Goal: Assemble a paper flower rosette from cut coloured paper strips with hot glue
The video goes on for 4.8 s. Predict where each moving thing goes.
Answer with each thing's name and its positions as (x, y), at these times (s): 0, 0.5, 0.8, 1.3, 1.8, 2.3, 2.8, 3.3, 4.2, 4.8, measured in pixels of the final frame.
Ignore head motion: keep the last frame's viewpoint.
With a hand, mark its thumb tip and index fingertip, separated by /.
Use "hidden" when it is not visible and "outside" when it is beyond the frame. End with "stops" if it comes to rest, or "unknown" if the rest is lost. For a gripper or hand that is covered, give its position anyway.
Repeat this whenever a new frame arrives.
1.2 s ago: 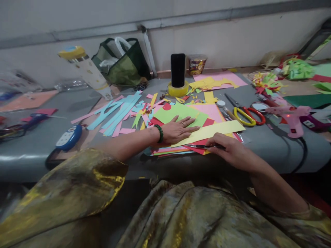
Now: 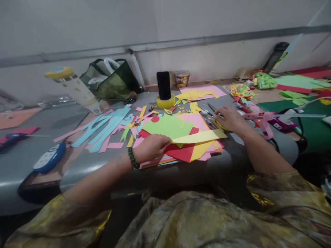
pale yellow paper strip: (195, 138) (176, 130) (175, 132) (180, 124) (180, 124) (176, 139) (176, 146) (175, 145) (183, 146) (187, 142)
pale yellow paper strip: (195, 136) (176, 127) (174, 129) (179, 117) (182, 115) (184, 120) stops
left hand: (168, 144)/(167, 149) (162, 132)/(160, 134) (160, 131)/(159, 133) (152, 120)/(152, 115) (163, 110)/(158, 100) (153, 138)/(152, 130) (168, 151)/(169, 154) (155, 147)/(153, 153) (176, 149)/(176, 153) (175, 149)/(167, 160)
right hand: (213, 116)/(212, 117) (190, 127)/(188, 122) (182, 129)/(181, 123) (185, 110)/(191, 114) (187, 110)/(196, 115) (182, 139)/(180, 142) (186, 149)/(184, 151) (191, 142)/(195, 145) (189, 143)/(192, 144) (195, 135)/(198, 138)

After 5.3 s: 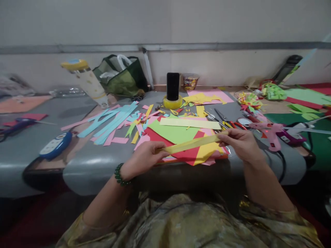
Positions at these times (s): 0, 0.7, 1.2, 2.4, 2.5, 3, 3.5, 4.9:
pale yellow paper strip: (191, 144) (189, 143) (188, 143) (177, 140) (177, 140) (176, 144) stops
left hand: (170, 153)/(164, 159) (160, 153)/(155, 158) (156, 149)/(153, 158) (151, 144)/(143, 152) (152, 143)/(143, 153) (149, 146)/(149, 141) (146, 149)/(161, 150) (175, 177)/(171, 149)
right hand: (217, 135)/(218, 139) (227, 135)/(227, 136) unknown

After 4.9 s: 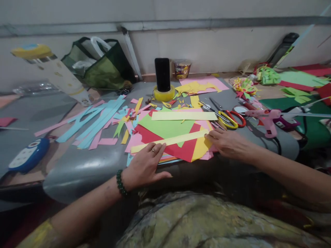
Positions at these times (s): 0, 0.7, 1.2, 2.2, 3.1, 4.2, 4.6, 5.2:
craft knife: (216, 115) (216, 115) (216, 115) (218, 117) (253, 128) (243, 139) (237, 139) (237, 144)
pale yellow paper strip: (172, 141) (173, 140) (173, 139) (174, 139) (174, 136) (176, 136) (178, 135) (179, 135)
left hand: (173, 177)/(166, 146) (156, 167)/(147, 149) (188, 162)/(180, 134) (161, 159)/(156, 142) (188, 136)/(188, 139) (190, 137)/(189, 139) (190, 138)/(189, 140) (205, 153)/(205, 137)
right hand: (216, 142)/(206, 140) (213, 140)/(210, 140) (231, 122)/(223, 123) (228, 128)/(222, 130) (253, 129)/(250, 131) (246, 139)/(244, 141) (246, 139)/(243, 141) (243, 146)/(236, 146)

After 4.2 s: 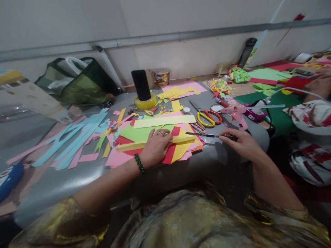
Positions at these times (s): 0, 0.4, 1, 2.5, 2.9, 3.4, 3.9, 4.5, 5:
craft knife: (218, 136) (213, 137) (213, 142) (211, 144) (210, 147) (204, 147) (202, 146) (201, 149) (206, 146)
pale yellow paper strip: (158, 142) (160, 141) (160, 140) (162, 143) (162, 144) (162, 144) (165, 144) (165, 144) (171, 143)
left hand: (170, 141)/(171, 143) (171, 142)/(171, 144) (185, 154)/(186, 139) (187, 156)/(185, 138) (187, 158)/(184, 138) (188, 157)/(185, 137) (175, 161)/(174, 139) (178, 163)/(175, 139) (182, 156)/(179, 135)
right hand: (219, 136)/(219, 138) (218, 136)/(219, 138) (216, 142)/(214, 143) (212, 145)/(210, 146) (214, 148)/(212, 150) (208, 147)/(205, 149) (205, 147)/(201, 148) (204, 149)/(200, 150) (207, 146)/(205, 148)

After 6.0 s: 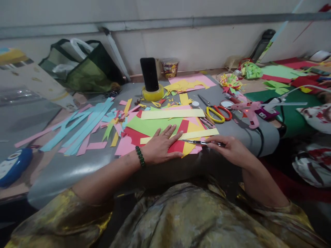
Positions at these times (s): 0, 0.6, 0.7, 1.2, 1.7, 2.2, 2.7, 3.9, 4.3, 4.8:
craft knife: (204, 143) (207, 142) (209, 142) (206, 144) (202, 145) (200, 142) (205, 140) (194, 147) (187, 148) (180, 149)
pale yellow paper strip: hidden (179, 137) (181, 137) (189, 137) (189, 137) (189, 137) hidden (190, 137) hidden hidden
right hand: (207, 144)/(202, 144) (210, 143)/(206, 143) (211, 143)/(207, 142) (210, 146)/(205, 145) (206, 145)/(202, 145) (205, 143)/(201, 144) (207, 141)/(204, 143) (198, 148)/(195, 148) (194, 149)/(191, 150) (184, 149)/(180, 150)

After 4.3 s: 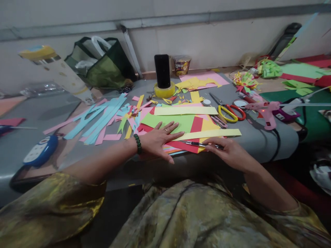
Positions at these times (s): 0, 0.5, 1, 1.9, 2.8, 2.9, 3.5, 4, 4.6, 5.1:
craft knife: (199, 145) (191, 145) (189, 146) (264, 126) (192, 131) (190, 132) (190, 130) (192, 125) (198, 119) (198, 119)
pale yellow paper strip: hidden hidden hidden (207, 132) (169, 120) (170, 119) (166, 121) stops
pale yellow paper strip: (186, 110) (186, 110) (186, 110) (186, 110) (186, 110) (186, 110) (187, 106) (167, 107) (177, 112) (173, 141)
right hand: (207, 146)/(202, 147) (195, 145)/(191, 147) (194, 147)/(189, 147) (269, 133)/(263, 133) (201, 130)/(198, 132) (199, 128)/(197, 130) (199, 102)/(194, 95) (199, 123)/(200, 126) (202, 111)/(192, 111) (203, 137)/(198, 141)

